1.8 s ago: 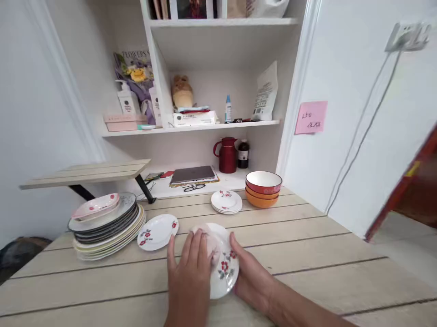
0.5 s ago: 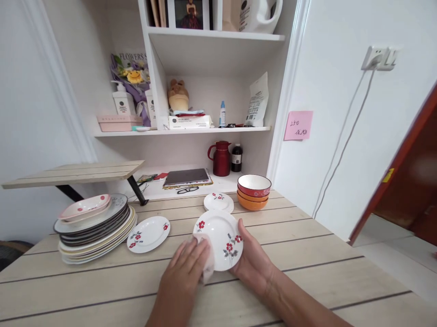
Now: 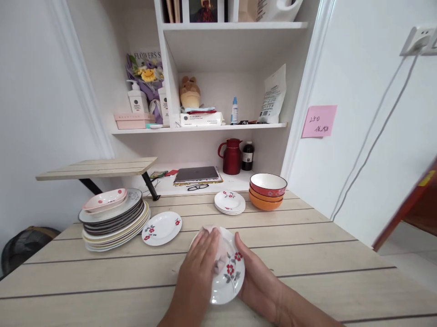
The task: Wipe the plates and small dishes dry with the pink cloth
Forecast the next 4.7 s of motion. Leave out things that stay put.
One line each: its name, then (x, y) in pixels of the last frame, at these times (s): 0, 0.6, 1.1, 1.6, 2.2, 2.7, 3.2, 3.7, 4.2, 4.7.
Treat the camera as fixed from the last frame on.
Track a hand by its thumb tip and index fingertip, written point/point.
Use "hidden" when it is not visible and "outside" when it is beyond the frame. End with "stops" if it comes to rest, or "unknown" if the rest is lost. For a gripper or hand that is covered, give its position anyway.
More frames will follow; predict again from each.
small white plate with red flowers: (220, 265) (232, 238) (221, 261) (222, 250) (220, 269) (217, 263) (227, 250) (221, 270) (229, 241) (227, 269)
pink cloth: (216, 250) (226, 259) (216, 250) (233, 269) (211, 250) (226, 252) (217, 251) (216, 247) (242, 281) (220, 268)
left hand: (209, 258)/(219, 234) (218, 266)/(236, 251) (216, 258)/(221, 233) (231, 277)/(245, 258) (207, 253)/(211, 232) (225, 262)/(231, 245) (215, 261)/(223, 255) (216, 257)/(221, 235) (237, 286)/(252, 280) (203, 258)/(217, 237)
right hand: (233, 234)/(210, 242) (249, 218)/(224, 226) (236, 233)/(213, 239) (241, 227)/(216, 243) (234, 234)/(210, 244) (236, 230)/(212, 244) (245, 223)/(220, 237) (234, 234)/(209, 248) (249, 218)/(223, 236) (232, 234)/(212, 246)

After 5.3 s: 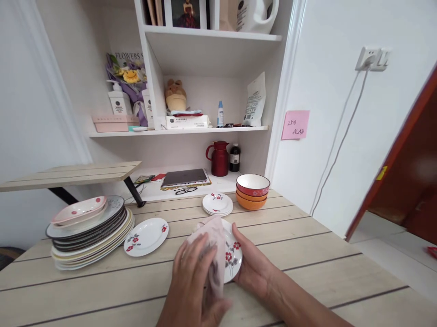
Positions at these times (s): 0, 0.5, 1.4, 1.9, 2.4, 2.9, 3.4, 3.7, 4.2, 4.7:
small white plate with red flowers: (218, 250) (212, 267) (207, 274) (212, 255) (208, 261) (214, 248) (208, 272) (209, 266) (215, 260) (211, 276)
pink cloth: (213, 252) (206, 255) (213, 253) (221, 267) (198, 249) (224, 268) (191, 244) (220, 263) (187, 243) (202, 247)
left hand: (223, 297)/(217, 251) (195, 259)/(197, 253) (224, 289)/(208, 244) (216, 277)/(217, 270) (192, 261)/(196, 252) (213, 272)/(225, 266) (177, 259)/(187, 241) (210, 270)/(221, 258) (171, 259)/(182, 243) (189, 262)/(199, 249)
right hand: (231, 224)/(209, 236) (223, 233)/(204, 248) (221, 236)/(199, 251) (229, 227)/(205, 243) (223, 234)/(203, 244) (231, 225)/(208, 240) (219, 240)/(203, 251) (223, 233)/(202, 248) (227, 229)/(210, 243) (220, 238)/(203, 251)

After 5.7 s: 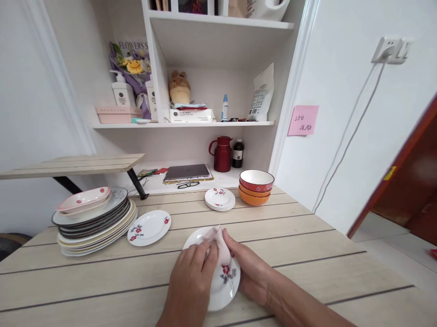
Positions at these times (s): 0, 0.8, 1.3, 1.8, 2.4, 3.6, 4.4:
small white plate with red flowers: (212, 268) (221, 250) (213, 268) (222, 242) (223, 240) (212, 260) (210, 262)
pink cloth: (219, 245) (203, 239) (222, 251) (217, 250) (203, 244) (211, 240) (202, 237)
left hand: (205, 260)/(215, 245) (184, 253)/(198, 239) (210, 261)/(219, 247) (201, 261)/(215, 251) (186, 255)/(200, 241) (195, 256)/(203, 241) (187, 253)/(195, 236)
right hand: (222, 228)/(204, 243) (233, 219)/(214, 232) (223, 229)/(204, 247) (236, 217)/(217, 228) (235, 217)/(219, 226) (223, 229)/(208, 240) (222, 229)/(205, 242)

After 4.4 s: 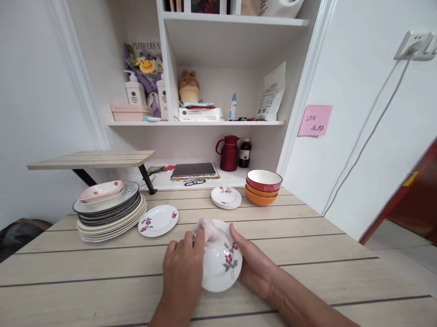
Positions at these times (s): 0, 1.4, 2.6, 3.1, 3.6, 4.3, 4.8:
small white plate with red flowers: (216, 255) (228, 235) (212, 252) (211, 251) (209, 249) stops
pink cloth: (209, 232) (224, 231) (208, 256) (209, 256) (207, 254) (207, 255) (209, 251)
left hand: (195, 245)/(202, 230) (189, 231)/(176, 212) (202, 236)/(216, 234) (203, 235)/(216, 232) (201, 233)/(214, 231) (202, 233)/(213, 230) (207, 235)/(217, 231)
right hand: (229, 225)/(211, 236) (240, 216)/(221, 220) (214, 262)/(202, 253) (218, 256)/(206, 249) (213, 254)/(203, 246) stops

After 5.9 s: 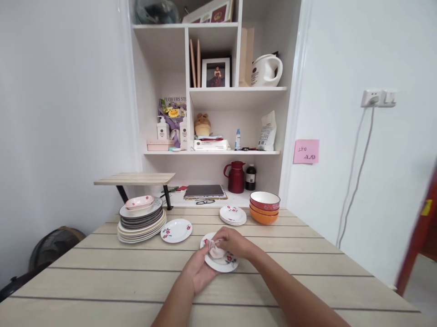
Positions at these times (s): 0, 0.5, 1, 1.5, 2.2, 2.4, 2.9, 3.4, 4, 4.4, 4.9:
pink cloth: (216, 249) (218, 253) (225, 240) (217, 239) (215, 244) (214, 253) (230, 243) (225, 243) (230, 237) (220, 259) (228, 245)
left hand: (214, 241)/(222, 240) (206, 237)/(219, 236) (204, 234)/(218, 232) (211, 236)/(227, 239) (207, 236)/(226, 237) (203, 235)/(224, 236) (203, 234)/(221, 235) (202, 234)/(220, 234) (206, 234)/(220, 235) (209, 234)/(223, 235) (204, 234)/(220, 234)
right hand: (218, 246)/(211, 246) (223, 259)/(212, 248) (228, 245)/(222, 234) (219, 246)/(215, 231) (219, 248)/(207, 238) (219, 259)/(204, 252) (241, 250)/(227, 240) (234, 251)/(220, 241) (232, 240)/(226, 232) (227, 260)/(211, 257) (229, 247)/(220, 238)

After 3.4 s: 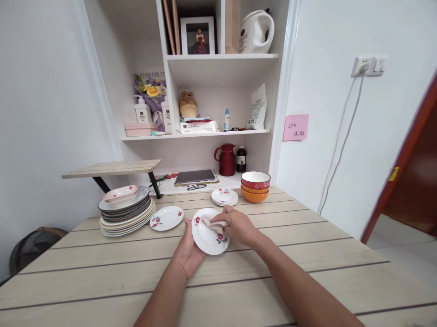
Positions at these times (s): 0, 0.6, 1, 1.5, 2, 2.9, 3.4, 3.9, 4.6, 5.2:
small white plate with red flowers: (210, 232) (212, 232) (212, 233) (209, 231) (209, 232) (201, 230) (207, 230) (209, 231) (213, 233) (215, 237)
pink cloth: (216, 224) (220, 218) (211, 240) (219, 226) (216, 227) (209, 234) (209, 238) (212, 229) (215, 219) (208, 222)
left hand: (192, 218)/(210, 216) (195, 218)/(211, 217) (198, 218)/(214, 217) (194, 218)/(210, 216) (194, 218)/(211, 215) (201, 224)/(202, 216) (194, 217)/(209, 216) stops
right hand: (225, 230)/(211, 223) (223, 221)/(217, 213) (218, 241)/(202, 239) (220, 228)/(210, 220) (221, 219)/(215, 212) (211, 245)/(205, 225) (214, 242)/(202, 235) unknown

